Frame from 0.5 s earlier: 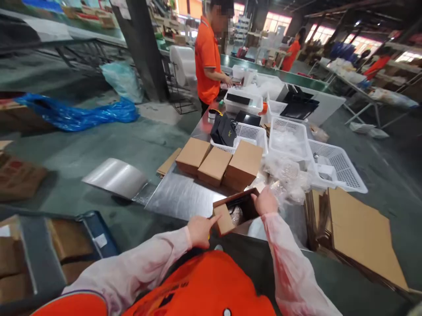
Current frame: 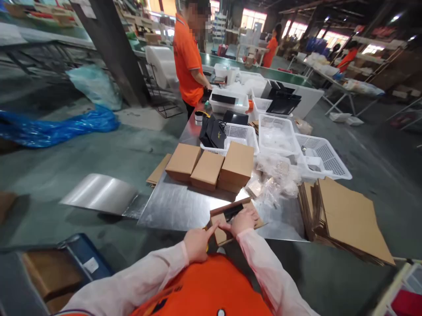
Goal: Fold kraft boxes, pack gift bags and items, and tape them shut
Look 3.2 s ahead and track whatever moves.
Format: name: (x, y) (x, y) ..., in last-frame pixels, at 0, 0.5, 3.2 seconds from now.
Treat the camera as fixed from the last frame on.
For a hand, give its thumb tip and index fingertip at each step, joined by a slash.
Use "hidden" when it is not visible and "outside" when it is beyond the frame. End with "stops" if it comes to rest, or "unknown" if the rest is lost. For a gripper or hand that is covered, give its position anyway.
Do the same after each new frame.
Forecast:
left hand: (203, 255)/(217, 221) (203, 243)/(213, 210) (192, 248)/(211, 228)
right hand: (221, 221)/(246, 204) (220, 224)/(245, 206) (245, 199)/(248, 211)

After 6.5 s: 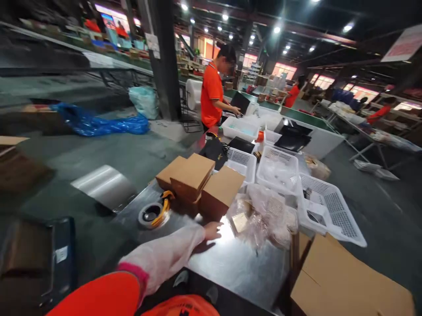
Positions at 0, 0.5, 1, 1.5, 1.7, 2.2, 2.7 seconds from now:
small kraft box: hidden (253, 272) (236, 303) (219, 306) (218, 303) (230, 290) (233, 277)

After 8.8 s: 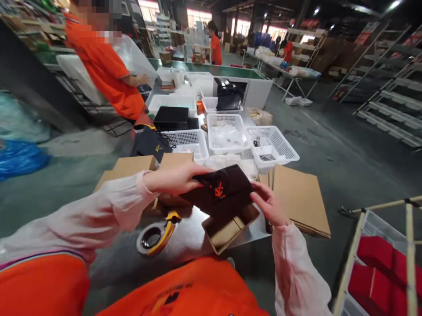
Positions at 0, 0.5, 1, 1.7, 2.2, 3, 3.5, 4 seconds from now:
small kraft box: (230, 228) (219, 237) (219, 229) (211, 234) (206, 236) (207, 230) (208, 231) (214, 231)
black gift bag with gold logo: (220, 193) (223, 230) (223, 231) hidden hidden hidden hidden hidden
bubble-wrapped item: hidden hidden (233, 166) (234, 169) (235, 170) (226, 205) (219, 231) (210, 234)
left hand: (201, 186)/(216, 181) (217, 224)/(224, 224) (214, 229)/(214, 228) unknown
right hand: (249, 194)/(246, 186) (249, 231)/(247, 223) (236, 222)/(233, 201) (227, 217)/(227, 210) (228, 215)/(227, 211) (226, 208)/(226, 208) (226, 208)/(225, 209) (235, 213)/(243, 215)

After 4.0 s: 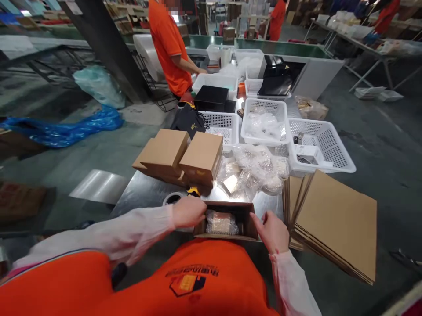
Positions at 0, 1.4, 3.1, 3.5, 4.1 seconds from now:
yellow tape dispenser: (185, 195) (185, 195) (263, 205) (241, 214) (211, 223)
left hand: (200, 218)/(192, 218) (209, 248)/(221, 215) (274, 209)/(270, 208) (233, 231)/(241, 213) (192, 246)/(211, 222)
right hand: (252, 212)/(260, 217) (202, 233)/(209, 208) (194, 224)/(191, 215) (195, 245)/(194, 231) (234, 198)/(235, 199)

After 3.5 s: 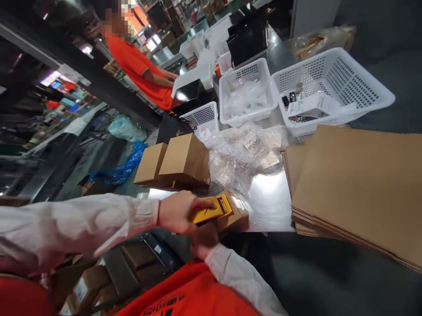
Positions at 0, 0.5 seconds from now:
small kraft box: (228, 218) (217, 220)
yellow tape dispenser: (210, 210) (177, 225)
left hand: (193, 232)/(214, 208) (165, 252)/(188, 224)
right hand: (188, 247)/(187, 233) (219, 191)/(228, 191)

